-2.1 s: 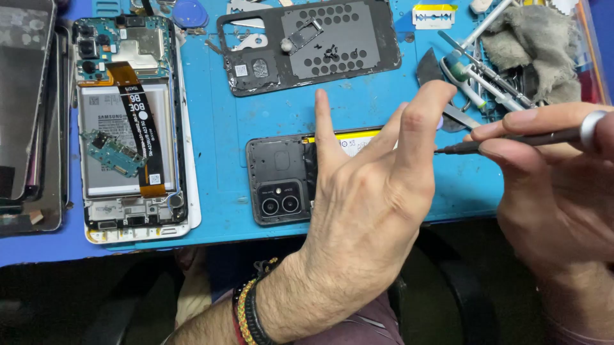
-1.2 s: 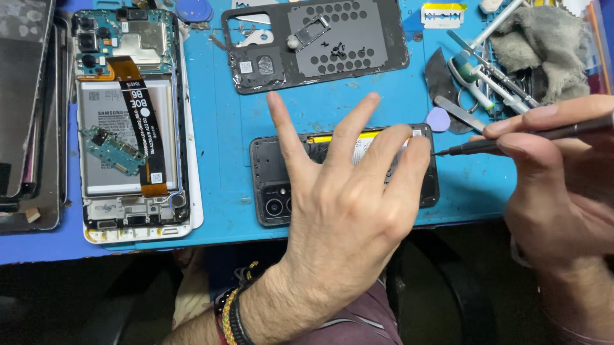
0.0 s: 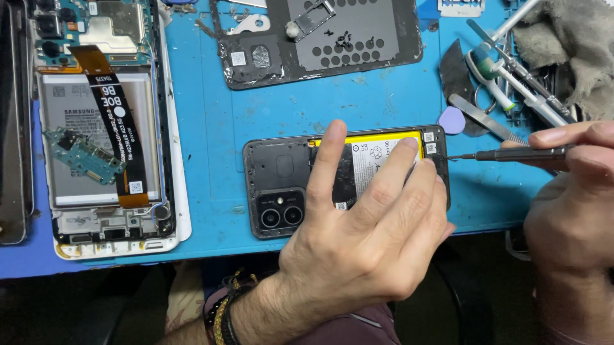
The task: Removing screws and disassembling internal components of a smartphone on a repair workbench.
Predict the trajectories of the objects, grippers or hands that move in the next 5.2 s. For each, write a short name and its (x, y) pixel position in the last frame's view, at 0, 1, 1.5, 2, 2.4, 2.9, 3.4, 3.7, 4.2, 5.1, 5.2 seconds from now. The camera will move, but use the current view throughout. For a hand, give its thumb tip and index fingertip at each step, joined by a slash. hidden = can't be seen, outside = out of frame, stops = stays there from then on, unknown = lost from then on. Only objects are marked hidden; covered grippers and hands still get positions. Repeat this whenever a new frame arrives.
dark precision screwdriver with silver cap: (537, 154) (540, 157) (539, 157) (536, 149) (537, 149) (537, 153) (539, 152) (539, 144) (539, 137) (546, 148) (547, 154)
left hand: (447, 201)/(434, 177) (462, 218)/(432, 158) (457, 216)/(431, 162) (457, 215)/(431, 164) (457, 217)/(431, 163) (457, 218)/(432, 165) (458, 217)/(433, 164) (453, 221)/(437, 157) (438, 188)/(435, 191) (431, 189)/(431, 195) (439, 191)/(429, 195)
right hand: (605, 154)/(576, 144) (608, 152)/(589, 146) (609, 158)/(587, 154) (608, 139)/(587, 123) (607, 141)/(585, 129) (611, 142)/(588, 130) (606, 151)/(590, 131) (567, 130)/(536, 115) (589, 122)/(554, 122) (534, 129)/(543, 127) (525, 137)/(535, 151)

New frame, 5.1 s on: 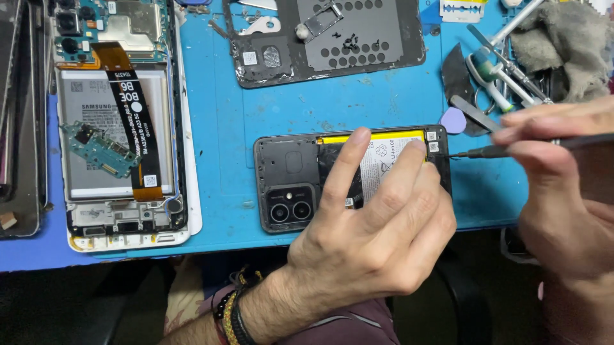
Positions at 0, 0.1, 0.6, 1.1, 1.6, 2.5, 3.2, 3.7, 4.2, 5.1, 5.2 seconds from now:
dark precision screwdriver with silver cap: (542, 146) (543, 151) (542, 153) (547, 154) (504, 41) (410, 56) (500, 26) (544, 144) (548, 171) (602, 163) (600, 167)
left hand: (433, 184)/(433, 190) (441, 187)/(432, 190) (439, 187)/(435, 189) (446, 188)/(440, 190) (459, 244)/(454, 165) (448, 213)/(445, 177) (474, 247)/(447, 202) (451, 150)/(445, 177) (467, 152)/(473, 146) (490, 178)/(496, 178) (496, 176)/(496, 178)
right hand: (530, 128)/(538, 126) (522, 135)/(531, 149) (522, 133)/(539, 139) (530, 147)/(531, 114) (467, 43)/(445, 14) (403, 70)/(385, 42) (433, 36)/(438, 21) (479, 156)/(481, 151) (483, 166)/(493, 147) outside outside

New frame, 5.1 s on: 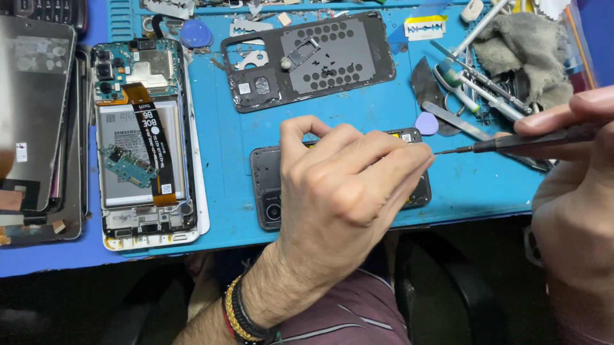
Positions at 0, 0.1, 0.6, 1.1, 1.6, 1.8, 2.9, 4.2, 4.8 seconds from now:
dark precision screwdriver with silver cap: (532, 140) (529, 143) (531, 145) (534, 147) (529, 141) (520, 138) (486, 101) (481, 105) (481, 108)
left hand: (424, 157)/(425, 155) (428, 155)/(425, 155) (430, 159)/(429, 155) (430, 160)/(426, 158) (420, 155)/(418, 154) (410, 150)/(412, 151) (383, 161)/(392, 132) (437, 215)/(416, 163) (436, 209)/(413, 155)
right hand: outside/(584, 99) outside/(577, 104) outside/(577, 108) outside/(588, 106) (553, 145)/(556, 132) (540, 132)/(532, 134) (459, 106)/(544, 51) (454, 96)/(452, 116) (451, 100)/(468, 101)

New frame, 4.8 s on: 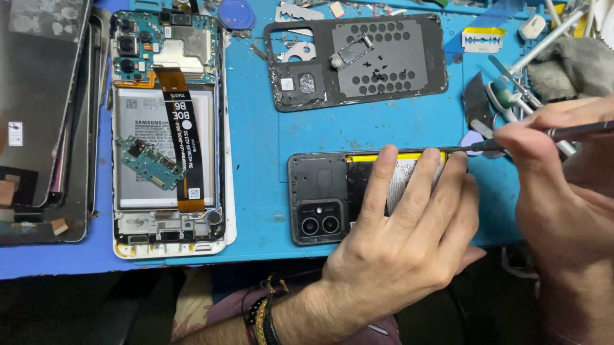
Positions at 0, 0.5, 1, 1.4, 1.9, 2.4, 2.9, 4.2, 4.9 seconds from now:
dark precision screwdriver with silver cap: (547, 135) (541, 131) (548, 141) (551, 137) (545, 136) (543, 132) (547, 133) (418, 74) (447, 39)
right hand: (510, 121)/(534, 126) (543, 116)/(516, 111) (495, 135)/(504, 146) (511, 124)/(518, 135) (544, 128)/(538, 119) (498, 124)/(504, 137) (519, 124)/(526, 116) (421, 69)/(404, 59) (441, 42)/(441, 25)

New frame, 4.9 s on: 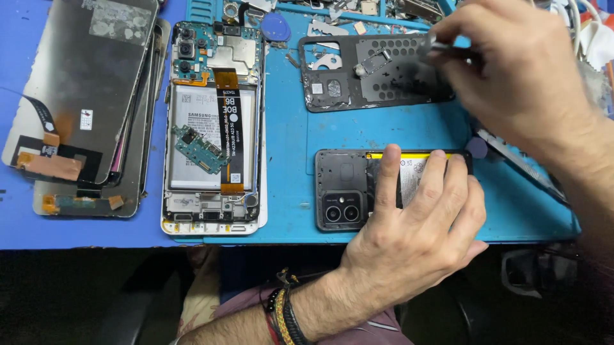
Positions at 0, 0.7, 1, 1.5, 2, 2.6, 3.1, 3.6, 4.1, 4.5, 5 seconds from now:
dark precision screwdriver with silver cap: (449, 52) (418, 91) (491, 79) (538, 146) (604, 151) (586, 195) (577, 197) (574, 196) (557, 192) (555, 194) (554, 184)
left hand: (479, 233)/(467, 177) (481, 231)/(467, 175) (492, 233)/(468, 188) (501, 167)/(498, 173) (462, 178)/(489, 162) (483, 196)/(495, 189) (484, 201)/(474, 202) (476, 221)/(475, 190) (472, 217)/(464, 175) (474, 222)/(467, 194) (469, 209)/(465, 197)
right hand: (444, 54)/(444, 40) (418, 82)/(414, 63) (460, 86)/(464, 68) (492, 173)/(488, 160) outside outside/(604, 190) (523, 183)/(547, 181) (516, 191)/outside (513, 182)/(537, 180) (534, 188)/(539, 193) (555, 178)/(539, 167)

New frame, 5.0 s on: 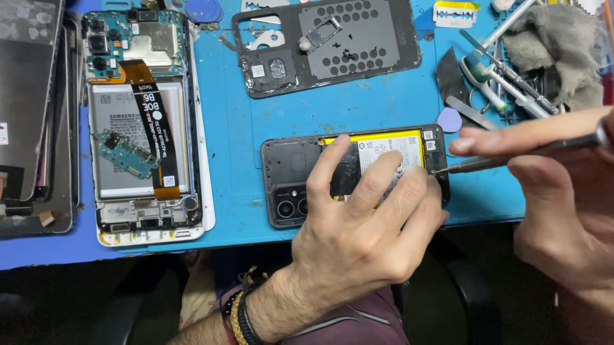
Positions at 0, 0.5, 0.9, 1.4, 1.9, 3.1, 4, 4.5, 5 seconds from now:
dark precision screwdriver with silver cap: (528, 155) (529, 156) (528, 154) (527, 161) (532, 172) (380, 44) (528, 195) (571, 152) (565, 175)
left hand: (435, 190)/(429, 178) (431, 183)/(425, 179) (422, 185)/(426, 184) (428, 187)/(425, 194) (427, 188)/(428, 191) (420, 193)/(417, 185) (447, 214)/(447, 202) (444, 176)/(436, 177) (459, 186)/(446, 187)
right hand: (528, 149)/(511, 137) (508, 156)/(522, 100) (505, 142)/(500, 142) (490, 167)/(513, 124) (500, 159)/(480, 171) (383, 48)/(366, 33) (458, 187)/(479, 168) outside (605, 173)/(571, 142)

